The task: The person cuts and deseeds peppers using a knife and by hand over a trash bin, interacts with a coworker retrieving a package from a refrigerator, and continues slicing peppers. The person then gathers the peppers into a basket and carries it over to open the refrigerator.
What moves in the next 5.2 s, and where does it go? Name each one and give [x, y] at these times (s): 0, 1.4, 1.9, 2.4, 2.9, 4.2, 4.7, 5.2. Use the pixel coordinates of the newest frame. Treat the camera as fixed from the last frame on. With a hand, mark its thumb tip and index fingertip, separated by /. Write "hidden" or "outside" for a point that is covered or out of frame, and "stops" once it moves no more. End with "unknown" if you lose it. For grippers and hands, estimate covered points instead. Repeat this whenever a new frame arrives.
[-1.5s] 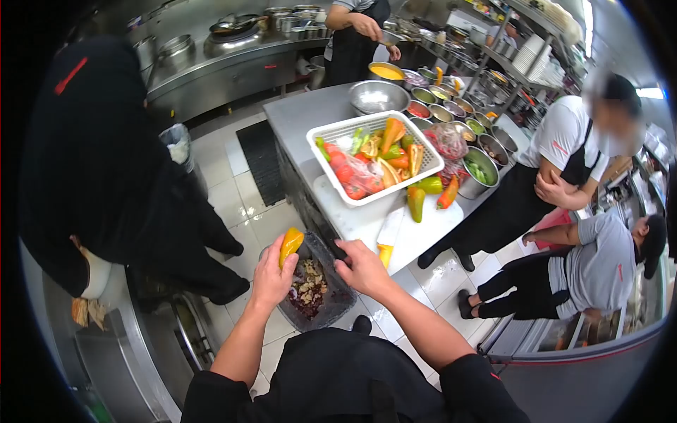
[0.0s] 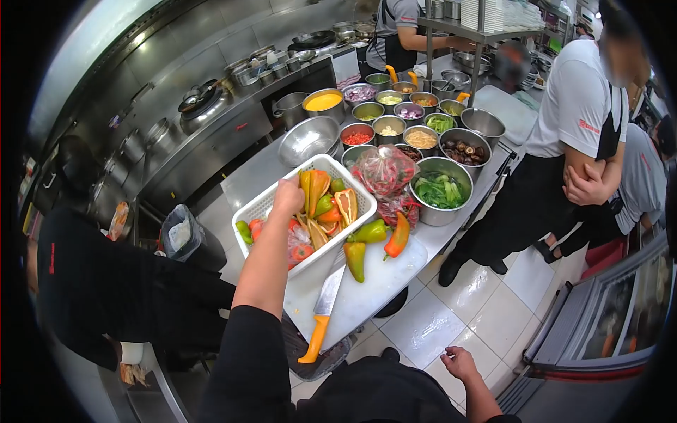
knife with yellow handle: [324, 309] [326, 306] [305, 314] [320, 312] [316, 327] [336, 282] [334, 296] [334, 296]
green pepper (cut down to a half): [355, 259] [351, 298] [339, 309] [339, 310] [339, 310] [346, 303] [263, 341] [264, 357]
left hand: [299, 190]/[296, 181] [323, 352]/[311, 317] [281, 344]/[278, 334] [293, 346]/[287, 337] [289, 364]/[277, 356] [314, 324]/[309, 300] [249, 317]/[277, 322] [254, 350]/[268, 351]
right hand: [442, 357]/[447, 350] [351, 307]/[353, 292] [336, 308]/[337, 297] [338, 308]/[341, 298] [342, 311]/[346, 299] [362, 318]/[356, 309] [265, 353]/[255, 350] [259, 361]/[252, 344]

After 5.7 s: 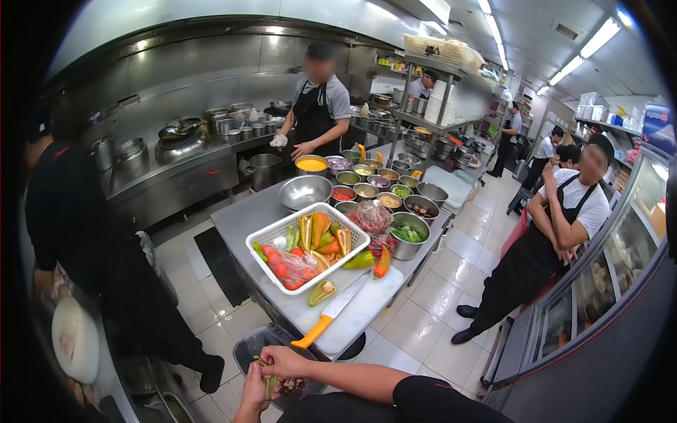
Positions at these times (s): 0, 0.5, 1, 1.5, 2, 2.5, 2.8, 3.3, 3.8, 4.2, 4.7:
green pepper (cut down to a half): [266, 379] [262, 372] [265, 376] [259, 375] [253, 373] [259, 377] [253, 374] [227, 347] [281, 286] [330, 225] [336, 251]
left hand: [254, 363]/[268, 366] [239, 358]/[258, 357] [244, 360]/[255, 355] [248, 357]/[256, 355] [230, 360]/[244, 357] [240, 359]/[252, 358] [236, 356]/[249, 354] [229, 347]/[219, 334] [287, 286]/[276, 264] [338, 230]/[334, 215] [317, 303]/[308, 300]
right hand: [261, 372]/[268, 366] [266, 353]/[263, 341] [255, 369]/[256, 355] [255, 363]/[258, 355] [246, 349]/[237, 338] [255, 365]/[256, 361] [251, 375]/[250, 371] [256, 342]/[256, 338] [313, 324]/[309, 321] [360, 319]/[357, 316] [335, 287]/[332, 280]

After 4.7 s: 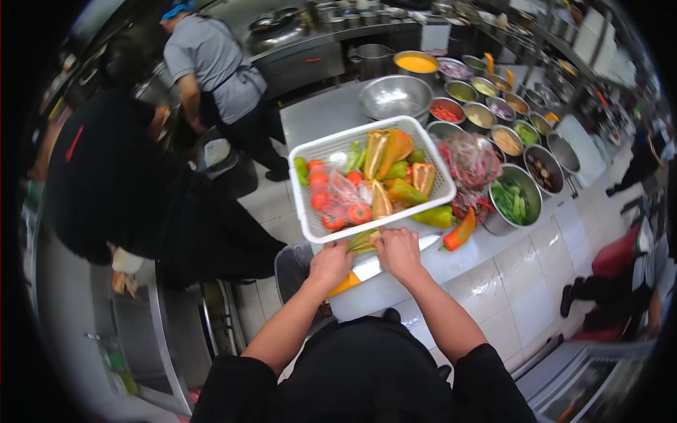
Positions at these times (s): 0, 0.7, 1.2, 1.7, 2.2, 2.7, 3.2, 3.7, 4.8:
knife with yellow handle: [372, 268] [372, 268] [372, 268] [372, 268] [372, 268] [372, 268] [372, 268] [377, 263] [357, 276]
green pepper half: [364, 241] [274, 293] [255, 298] [262, 303] [252, 306] [235, 255] [378, 176] [403, 165] [403, 165]
orange-red pepper (cut down to a half): [460, 231] [460, 231] [460, 231] [460, 231] [460, 231] [460, 231] [460, 231] [461, 231] [362, 279]
left hand: [351, 255]/[345, 246] [264, 269]/[283, 279] [237, 282]/[253, 280] [242, 289]/[255, 292] [237, 292]/[248, 282] [234, 266]/[217, 242] [382, 195]/[367, 158] [374, 281]/[369, 252] [320, 310]/[313, 306]
right hand: [382, 243]/[382, 232] [274, 295]/[267, 289] [249, 288]/[255, 273] [257, 288]/[261, 281] [243, 296]/[249, 286] [265, 307]/[264, 288] [405, 314]/[410, 299] [464, 258]/[460, 243] [368, 281]/[371, 266]

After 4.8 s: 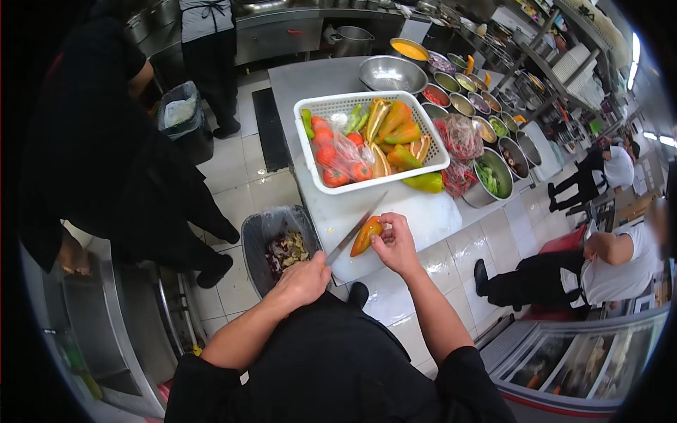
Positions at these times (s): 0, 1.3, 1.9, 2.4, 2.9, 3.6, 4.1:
knife with yellow handle: [348, 238] [363, 229] [347, 259] [351, 242] [369, 235] [375, 234] [365, 249]
orange-red pepper (cut down to a half): [366, 236] [369, 236] [359, 221] stops
green pepper with stem (cut down to a half): [424, 183] [424, 183] [423, 183] [390, 230] [391, 235] stops
left hand: [329, 269]/[318, 266] [349, 251]/[339, 250] [324, 283]/[311, 283] [334, 271]/[324, 269] [351, 266]/[341, 263] [359, 263]/[348, 261] [344, 280]/[331, 277]
right hand: [375, 236]/[379, 221] [374, 238]/[381, 222] [425, 194]/[436, 174] [401, 237]/[407, 219] [405, 241]/[411, 223] [400, 235]/[407, 223] [399, 236]/[405, 224]

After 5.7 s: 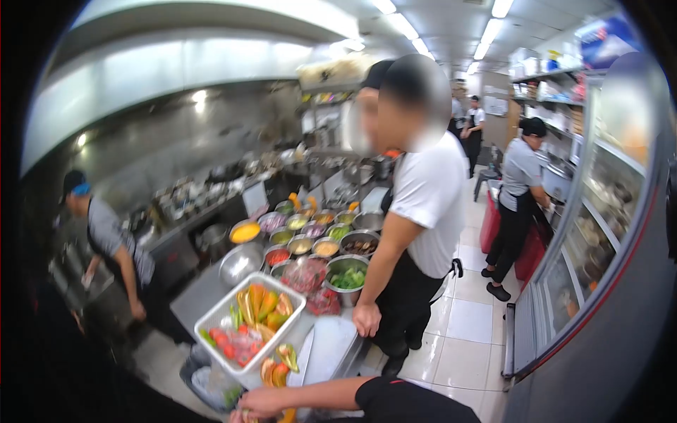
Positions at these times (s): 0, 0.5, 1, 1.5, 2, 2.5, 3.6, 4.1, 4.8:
green pepper with stem (cut down to a half): hidden hidden hidden outside outside outside [278, 311] [275, 328] [275, 328]
green pepper half: [288, 356] [288, 356] [288, 356] [288, 356] [288, 356] [288, 356] [288, 356] [284, 351] [250, 411]

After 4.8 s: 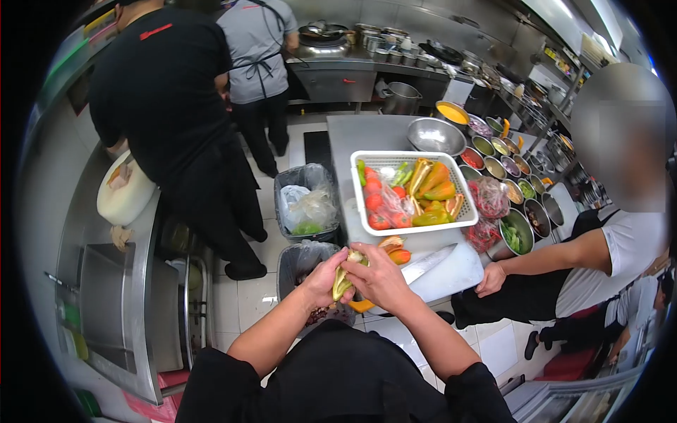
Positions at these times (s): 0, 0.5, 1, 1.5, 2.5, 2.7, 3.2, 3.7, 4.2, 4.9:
orange-red pepper half: [390, 243] [390, 243] [390, 243] [390, 243] [390, 243] [389, 244] [387, 247] [349, 278] [319, 289] [306, 286]
green pepper half: [345, 277] [294, 292] [294, 295] [292, 279] [404, 212] [457, 208] [448, 208] stops
left hand: [343, 248]/[363, 261] [282, 261]/[300, 276] [281, 264]/[298, 277] [279, 256]/[297, 268] [407, 222]/[406, 192] [453, 217]/[455, 202] [377, 251]/[370, 246] [346, 247]/[365, 262] [308, 263]/[328, 272] [296, 275]/[303, 274]
right hand: [352, 276]/[348, 265] [288, 277]/[292, 264] [289, 274]/[296, 268] [299, 262]/[305, 254] [374, 282]/[375, 265] [415, 277]/[417, 264] [402, 248]/[405, 240] [360, 264]/[363, 252] [321, 268]/[327, 262] [318, 265]/[317, 242]

